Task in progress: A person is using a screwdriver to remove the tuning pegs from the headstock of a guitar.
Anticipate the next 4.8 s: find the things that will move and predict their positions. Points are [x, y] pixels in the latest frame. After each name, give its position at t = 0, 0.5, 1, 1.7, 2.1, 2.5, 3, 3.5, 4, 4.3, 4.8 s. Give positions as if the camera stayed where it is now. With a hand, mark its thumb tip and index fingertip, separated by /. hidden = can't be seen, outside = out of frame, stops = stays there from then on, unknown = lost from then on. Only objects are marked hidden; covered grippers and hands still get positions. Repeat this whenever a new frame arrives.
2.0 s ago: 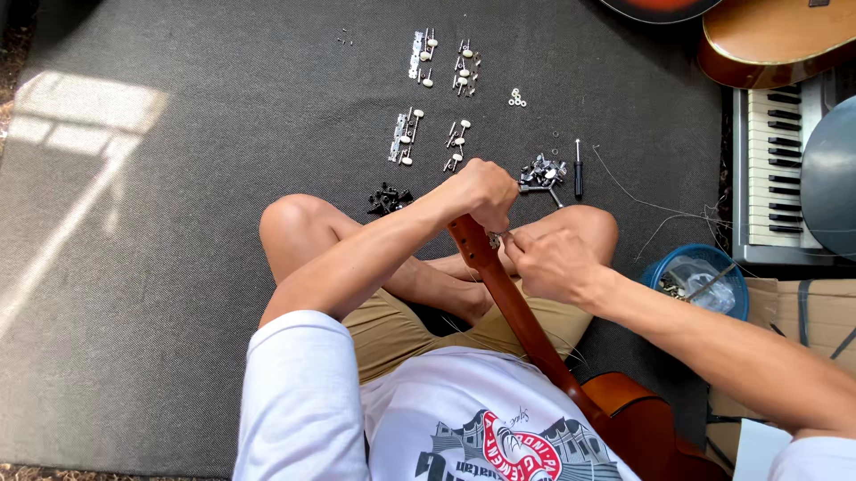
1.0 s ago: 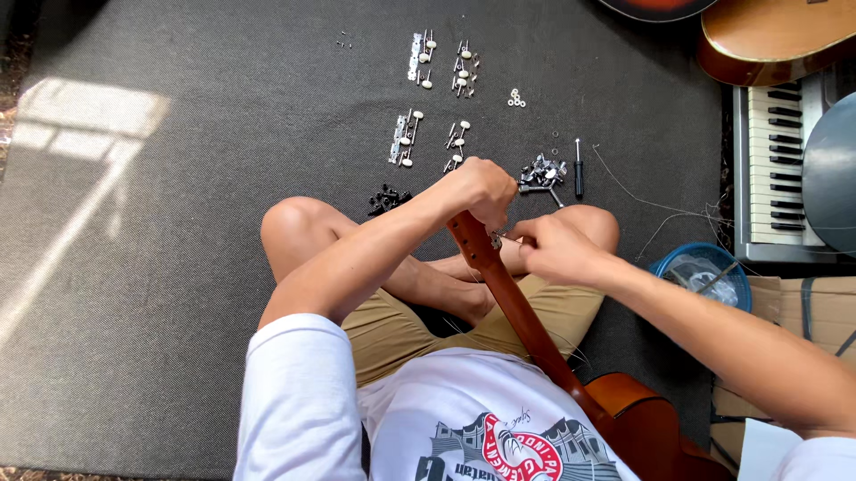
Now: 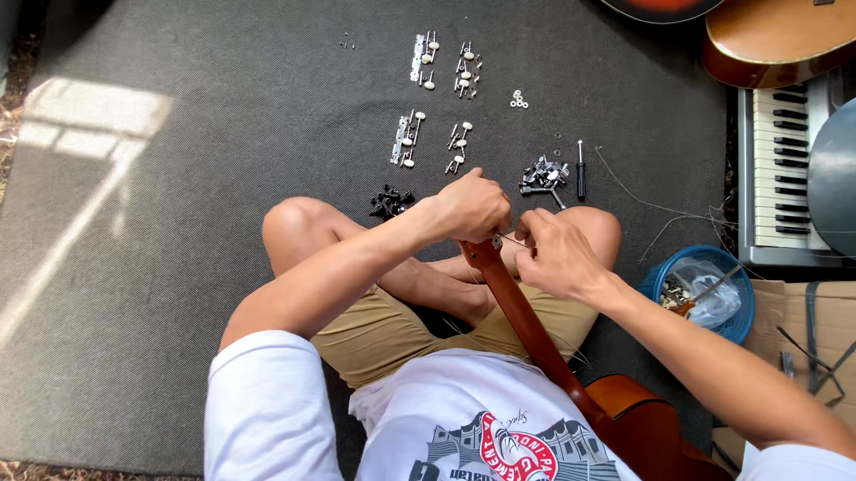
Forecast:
reddish-brown acoustic guitar: [556, 371] [564, 372] [571, 374] [573, 375] [572, 374] [574, 376] [574, 375] [575, 376] [576, 369] [533, 351] [511, 344]
small red-handled screwdriver: [522, 244] [533, 248] [533, 253] [540, 252] [539, 250] [539, 250] [537, 251] [536, 253] [541, 258] [529, 247] [529, 243]
left hand: [489, 230]/[493, 235] [491, 235]/[490, 229] [489, 237]/[493, 235] [491, 240]/[498, 235] [491, 241]/[498, 234] [491, 240]/[498, 234] [488, 239]/[496, 232] [493, 236]/[505, 223] [480, 204]/[487, 173] [490, 232]/[483, 230] [487, 235]/[477, 248]
right hand: [520, 254]/[520, 240] [541, 242]/[546, 229] [537, 253]/[532, 257] [540, 253]/[533, 244] [539, 252]/[535, 238] [540, 250]/[537, 231] [537, 255]/[531, 233] [534, 257]/[529, 233] [532, 258]/[516, 243] [527, 251]/[507, 236] [532, 246]/[518, 240]

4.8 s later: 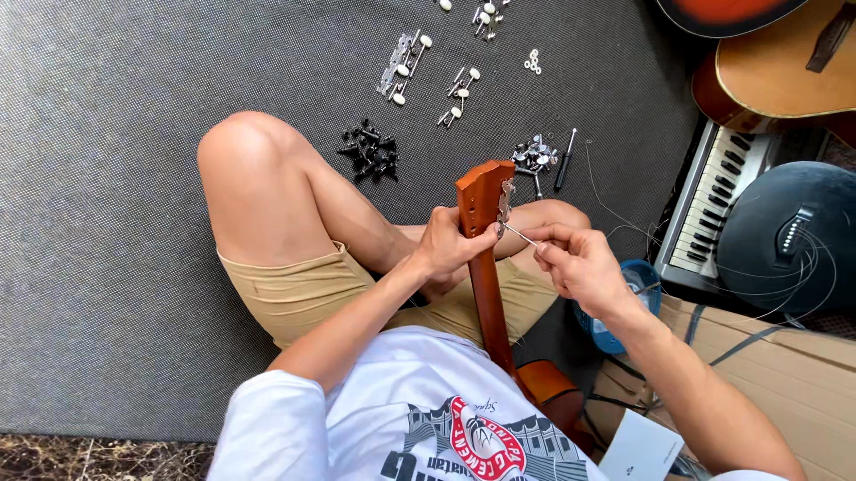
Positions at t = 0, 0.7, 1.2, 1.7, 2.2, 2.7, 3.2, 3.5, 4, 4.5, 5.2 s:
small red-handled screwdriver: [538, 246] [544, 249] [533, 247] [537, 246] [528, 241] [537, 241] [544, 251] [539, 246] [535, 248] [520, 245] [524, 240]
right hand: [541, 250]/[526, 238] [545, 253]/[521, 235] [528, 251]/[507, 238] [535, 249]/[515, 235] [545, 255]/[524, 231] [541, 241]/[518, 232] [538, 253]/[515, 234] [540, 245]/[516, 233] [535, 254]/[522, 236] [545, 262]/[513, 233] [535, 255]/[520, 244]

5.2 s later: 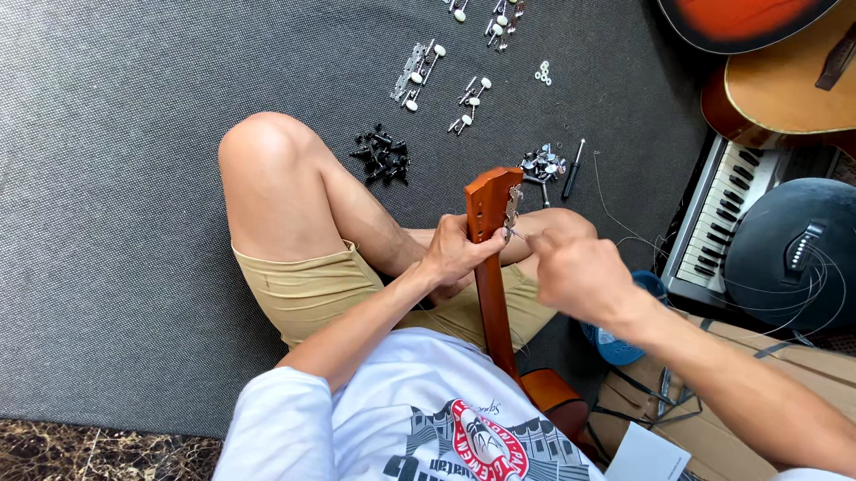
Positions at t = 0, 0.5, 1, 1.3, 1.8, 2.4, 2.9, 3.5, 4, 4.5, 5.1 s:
reddish-brown acoustic guitar: [502, 354] [509, 357] [511, 360] [527, 365] [535, 374] [540, 376] stops
small red-handled screwdriver: [531, 242] [547, 246] [547, 250] [569, 265] [564, 256] [562, 261] [563, 260] [570, 258] [570, 258] [577, 258] [577, 263]
left hand: [501, 232]/[484, 244] [506, 231]/[492, 239] [502, 232]/[492, 240] [504, 232]/[490, 215] [508, 221]/[507, 220] [517, 229]/[516, 228] stops
right hand: [542, 256]/[527, 246] [551, 261]/[534, 243] [555, 266]/[547, 249] [576, 254]/[569, 250] [568, 253]/[570, 253] [556, 261]/[554, 252] [562, 265]/[558, 253] [570, 259]/[571, 238] [573, 257]/[575, 241] [570, 260]/[576, 241] [579, 260]/[586, 233]

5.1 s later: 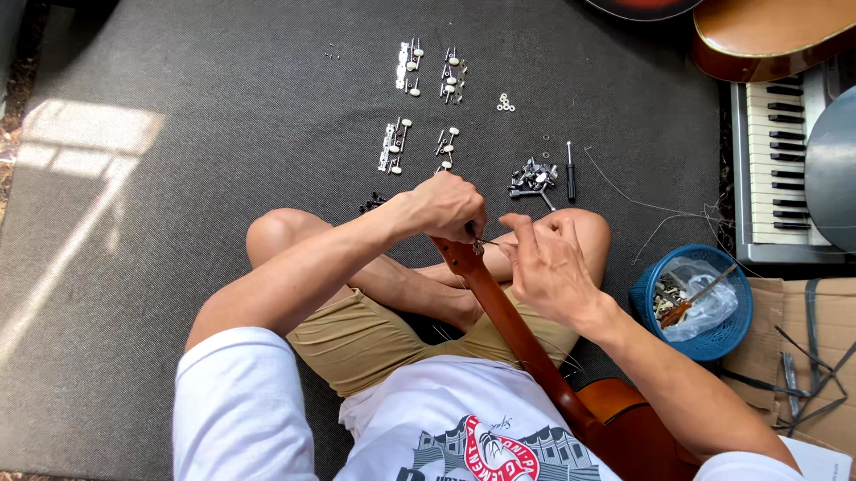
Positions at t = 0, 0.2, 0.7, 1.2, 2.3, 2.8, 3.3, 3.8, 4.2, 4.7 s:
right hand: [507, 243]/[504, 218] [506, 247]/[505, 217] [507, 245]/[508, 234] [504, 259]/[501, 240] [502, 249]/[499, 224] [504, 247]/[500, 224] [500, 250]/[498, 235] [500, 253]/[496, 235] [512, 253]/[503, 233] [503, 251]/[501, 225]

